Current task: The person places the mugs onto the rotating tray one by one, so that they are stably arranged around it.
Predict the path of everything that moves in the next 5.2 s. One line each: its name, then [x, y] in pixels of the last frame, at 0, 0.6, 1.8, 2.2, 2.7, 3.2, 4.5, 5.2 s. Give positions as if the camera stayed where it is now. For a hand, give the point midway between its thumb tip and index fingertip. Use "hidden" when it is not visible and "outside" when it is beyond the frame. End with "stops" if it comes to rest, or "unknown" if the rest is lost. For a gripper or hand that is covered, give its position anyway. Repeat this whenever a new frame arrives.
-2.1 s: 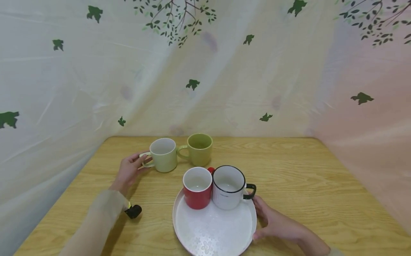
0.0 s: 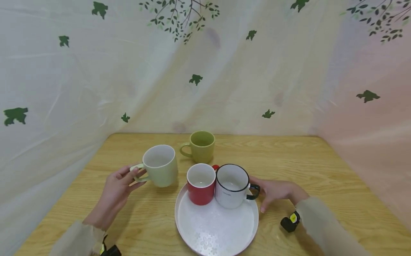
pale green ribbed mug: [161, 166] [160, 168] [168, 170] [175, 172] [183, 177] [189, 180] [193, 175] [195, 177]
red mug with white inside: [201, 184] [202, 182] [214, 179] [217, 178] [219, 178] [219, 178] [222, 178] [225, 179]
white mug with black rim: [232, 186] [232, 185] [239, 194] [241, 197] [242, 199] [242, 200] [242, 203] [241, 206]
left hand: [141, 166] [140, 169] [148, 170] [154, 172] [163, 177] [170, 179] [173, 174] [176, 176]
right hand: [250, 193] [247, 195] [252, 208] [251, 215] [251, 218] [251, 216] [253, 211] [251, 217]

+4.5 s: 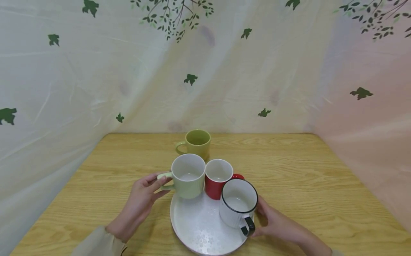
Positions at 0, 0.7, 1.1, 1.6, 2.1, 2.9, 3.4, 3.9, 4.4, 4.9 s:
pale green ribbed mug: [188, 176] [191, 178] [193, 177] [196, 179] [198, 181] stops
red mug with white inside: [218, 178] [221, 179] [225, 180] [228, 182] stops
white mug with black rim: [238, 203] [238, 206] [237, 210] [236, 213] stops
left hand: [168, 175] [171, 178] [172, 178] [176, 179] [179, 180] stops
right hand: [250, 211] [248, 217] [247, 223] [249, 227] [249, 221] [248, 213] stops

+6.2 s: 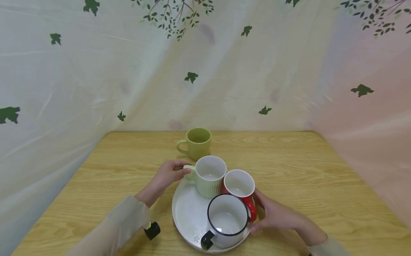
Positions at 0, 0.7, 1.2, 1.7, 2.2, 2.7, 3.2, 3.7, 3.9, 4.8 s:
olive green mug: [198, 144] [198, 144] [198, 144] [198, 144] [198, 143] [198, 144] [194, 146] [179, 150] [176, 153] [167, 162]
left hand: [192, 168] [179, 146] [179, 139] [179, 140] [184, 145] [185, 144] [181, 145] [165, 150] [161, 153] [152, 167]

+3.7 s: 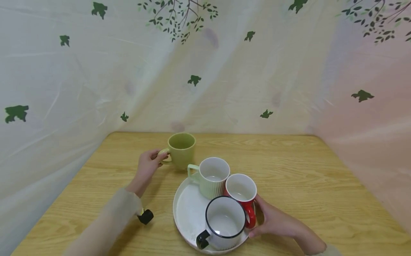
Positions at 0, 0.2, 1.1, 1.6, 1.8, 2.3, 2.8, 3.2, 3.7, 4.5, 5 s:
pale green ribbed mug: [214, 178] [214, 178] [214, 178] [214, 178] [214, 178] [216, 178] [222, 178] [226, 179] stops
olive green mug: [182, 151] [178, 154] [171, 162] [180, 170] [181, 171] [185, 169] [191, 165] [197, 162] [195, 165] [196, 175] [197, 177]
red mug with white inside: [240, 194] [240, 194] [240, 194] [240, 194] [240, 194] [241, 197] [242, 203] [241, 208] stops
white mug with black rim: [225, 223] [225, 223] [225, 223] [225, 223] [225, 223] [222, 223] [214, 223] [208, 222] stops
left hand: [168, 151] [163, 154] [155, 167] [161, 173] [162, 173] [166, 171] [173, 167] [178, 165] [177, 167] [178, 178] [180, 181]

